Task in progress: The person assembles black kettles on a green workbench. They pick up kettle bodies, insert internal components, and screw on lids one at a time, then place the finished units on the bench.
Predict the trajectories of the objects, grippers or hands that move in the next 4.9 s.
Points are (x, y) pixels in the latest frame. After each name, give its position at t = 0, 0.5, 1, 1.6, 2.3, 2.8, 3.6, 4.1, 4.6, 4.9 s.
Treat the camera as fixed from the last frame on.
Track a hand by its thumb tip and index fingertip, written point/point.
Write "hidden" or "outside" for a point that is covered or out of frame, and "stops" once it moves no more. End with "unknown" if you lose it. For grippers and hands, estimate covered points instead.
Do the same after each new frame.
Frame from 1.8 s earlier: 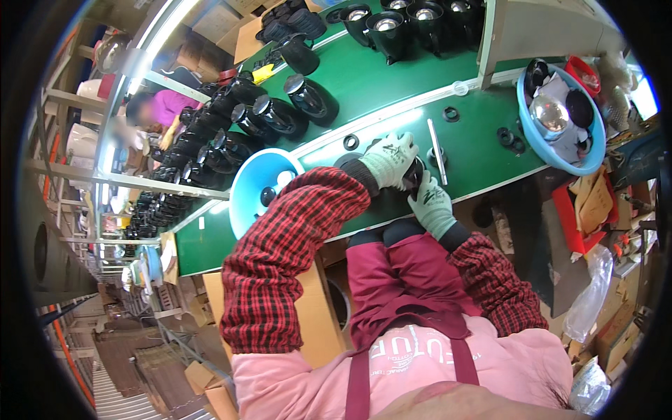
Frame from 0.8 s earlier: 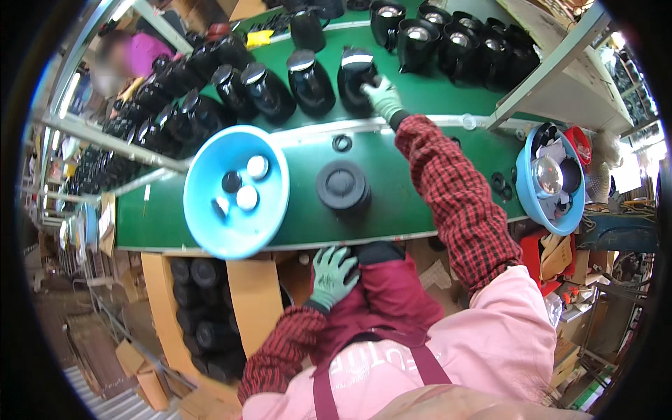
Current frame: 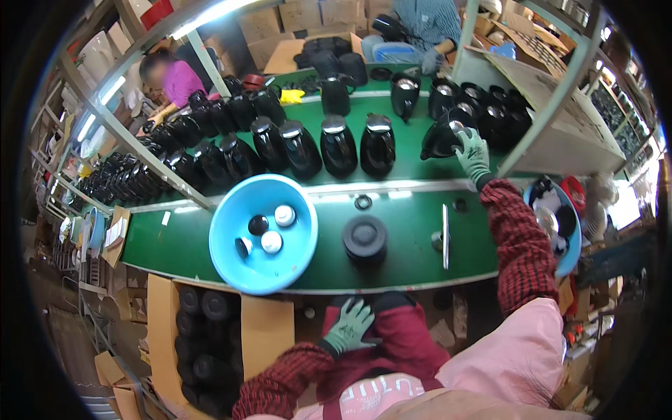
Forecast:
black kettle: (446, 136) (478, 278) (364, 369) (302, 355) (336, 380) (348, 390) (351, 387) (357, 391) (345, 373) (359, 380)
round black base cap: (364, 235) (364, 235) (364, 235) (367, 239) (381, 374) (416, 372) (411, 358) (411, 364) (390, 355) (408, 368)
left hand: (377, 337)/(372, 316) (370, 300)/(368, 276) (337, 379)/(327, 361) (311, 372)/(306, 355) (339, 380)/(339, 361) (312, 381)/(316, 366) (327, 395)/(322, 375) (332, 390)/(326, 369) (298, 374)/(308, 356) (329, 380)/(324, 359)
right hand: (456, 150)/(460, 132) (515, 295)/(518, 275) (398, 367)/(397, 354) (346, 246)/(350, 209) (372, 398)/(369, 353) (399, 361)/(372, 354) (418, 351)/(391, 324) (409, 377)/(399, 339) (407, 379)/(407, 344) (400, 356)/(385, 335)

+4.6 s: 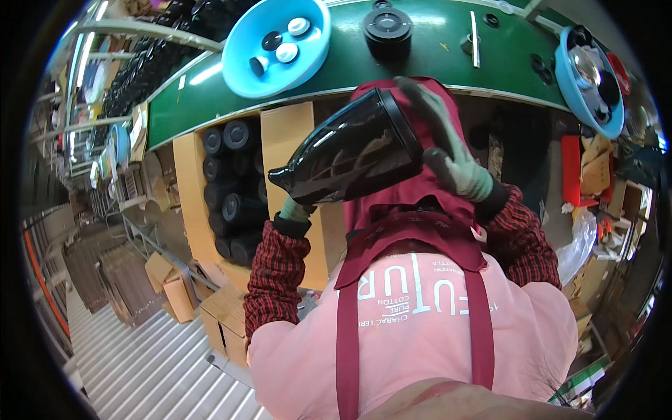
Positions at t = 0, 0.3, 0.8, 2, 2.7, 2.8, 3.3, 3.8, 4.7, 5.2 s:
black kettle: (349, 149) (366, 161) (428, 135) (404, 154) (405, 162) (407, 160) (410, 165) (411, 166) (399, 180) (414, 174)
round black base cap: (401, 124) (423, 148) hidden (395, 147) (399, 139) (403, 139) (403, 148) (398, 152) (389, 159) (412, 144)
metal T-handle wrench: (474, 41) (474, 41) (474, 41) (488, 46) (399, 121) (403, 125) (407, 135) (417, 137) (382, 144) (411, 139)
left hand: (304, 171)/(315, 150) (333, 165)/(326, 137) (418, 195)/(401, 143) (421, 171)/(410, 129) (390, 116)/(391, 106) (396, 117)/(396, 108) (404, 128)/(405, 119) (396, 93)/(370, 67) (371, 164)/(375, 148) (396, 158)/(399, 142)
right hand: (420, 145)/(413, 87) (413, 128)/(396, 107) (416, 137)/(413, 114) (480, 51)/(499, 42) (423, 126)/(410, 108) (428, 127)/(415, 107) (425, 107)/(415, 111) (411, 74)/(402, 62) (383, 130)/(384, 117) (432, 160)/(447, 155)

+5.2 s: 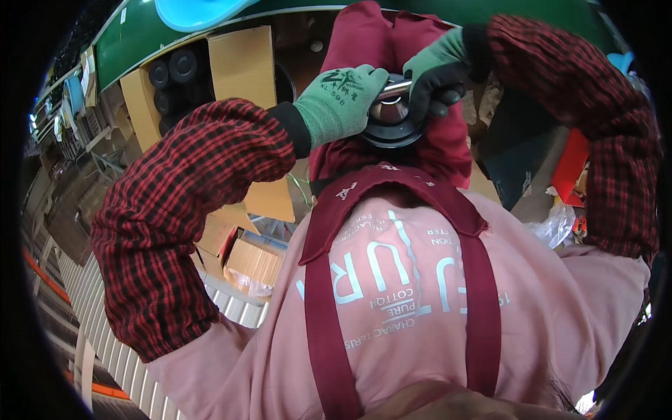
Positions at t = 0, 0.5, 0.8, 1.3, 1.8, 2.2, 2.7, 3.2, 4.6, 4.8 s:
black kettle: (391, 131) (378, 121) (392, 109) (393, 114) (355, 78) (342, 93) (350, 98) (367, 138) (355, 138) (361, 139)
round black base cap: (391, 120) (382, 108) (396, 95) (401, 99) hidden hidden hidden hidden hidden hidden
metal T-handle wrench: (392, 97) (381, 89) (421, 56) outside (516, 3) stops
left hand: (370, 105)/(377, 84) (380, 81)/(394, 78) (401, 46)/(439, 17) (386, 150)/(393, 96) (311, 79)/(325, 55) (347, 125)/(317, 79) (299, 101)/(277, 75) (284, 142)/(279, 114) (363, 173)/(328, 91) (368, 178)/(339, 100)
right hand: (417, 120)/(437, 115) (362, 110)/(375, 125) (421, 77)/(424, 97) (500, 10)/(494, 14) (396, 143)/(413, 78) (381, 149)/(395, 84) (401, 160)/(409, 116) (407, 195)/(426, 147) (384, 168)/(394, 129) (385, 176)/(374, 146)

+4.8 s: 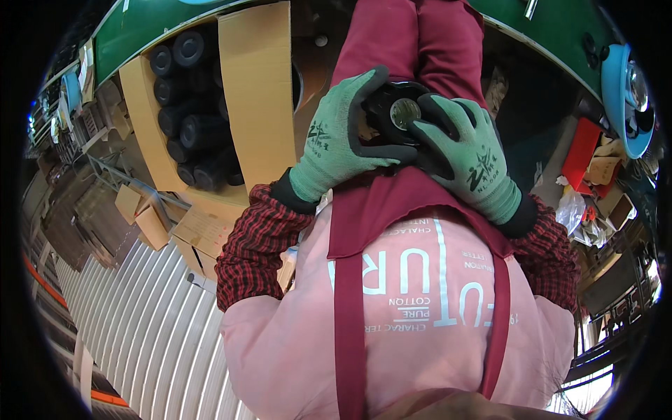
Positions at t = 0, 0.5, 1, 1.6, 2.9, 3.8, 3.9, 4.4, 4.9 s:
black kettle: (399, 115) (404, 111) (520, 2) outside outside outside outside hidden hidden
left hand: (405, 158)/(379, 71) (398, 147)/(376, 63) outside unknown
right hand: (420, 157)/(413, 123) (426, 155)/(435, 101) (528, 51)/(549, 39) (496, 13)/(521, 5) (492, 6)/(522, 2) (524, 18)/outside outside unknown

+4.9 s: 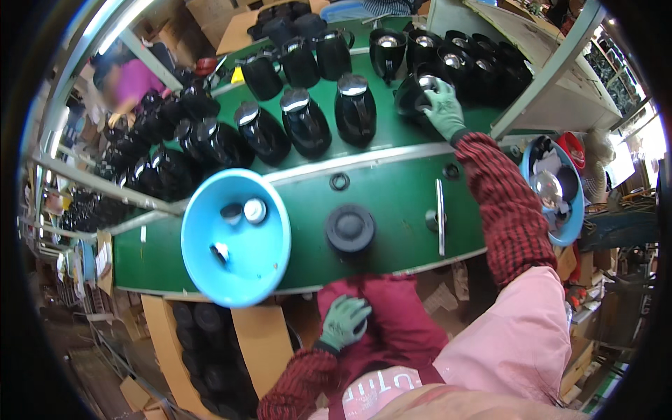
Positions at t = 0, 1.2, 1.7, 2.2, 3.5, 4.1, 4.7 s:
black kettle: (420, 94) hidden hidden (338, 395) outside outside (347, 405)
round black base cap: (350, 228) (357, 217) (357, 351) (386, 373) (419, 381) (434, 366) (390, 359)
right hand: (430, 107)/(429, 88) (330, 238)/(333, 190) (364, 386)/(337, 321) (384, 401)/(368, 355) outside/(395, 411) (417, 380)/(388, 352) (411, 376)/(389, 351)

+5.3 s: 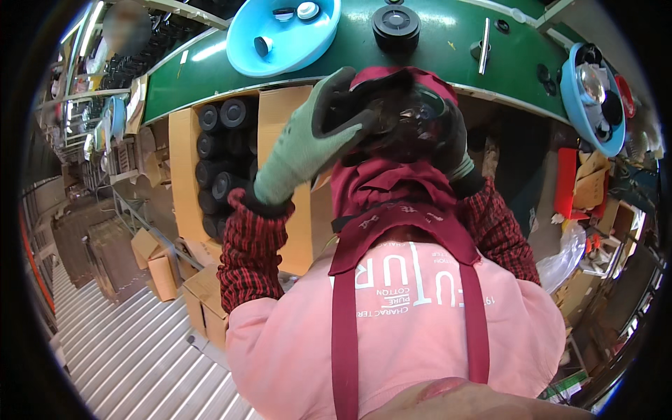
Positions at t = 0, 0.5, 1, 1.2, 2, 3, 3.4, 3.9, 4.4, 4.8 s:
black kettle: (394, 121) (433, 145) (432, 125) (392, 139) (405, 140) (399, 152) (395, 148) (390, 156) (402, 155) (402, 153)
round black base cap: hidden hidden (472, 89) (390, 116) (406, 126) (395, 136) (394, 132) (388, 140) (401, 145) (403, 146)
metal T-handle wrench: (483, 46) (483, 46) (483, 46) (483, 46) (405, 102) (394, 114) (391, 119) (390, 117) (399, 113) (403, 112)
left hand: (368, 127)/(358, 83) (431, 202)/(424, 162) (378, 195)/(376, 164) (386, 164)/(363, 112) (392, 100)/(392, 76) (414, 79)/(407, 52) (388, 106)/(380, 106) (374, 124)/(382, 107) (379, 132)/(397, 117) (407, 129)/(419, 128)
right hand: (431, 125)/(433, 96) (451, 123)/(423, 112) (470, 83)/(446, 66) (393, 118)/(380, 89) (433, 113)/(417, 91) (375, 113)/(369, 78) (376, 94)/(368, 86) (391, 111)/(397, 101) (410, 136)/(425, 130) (387, 148)/(389, 152)

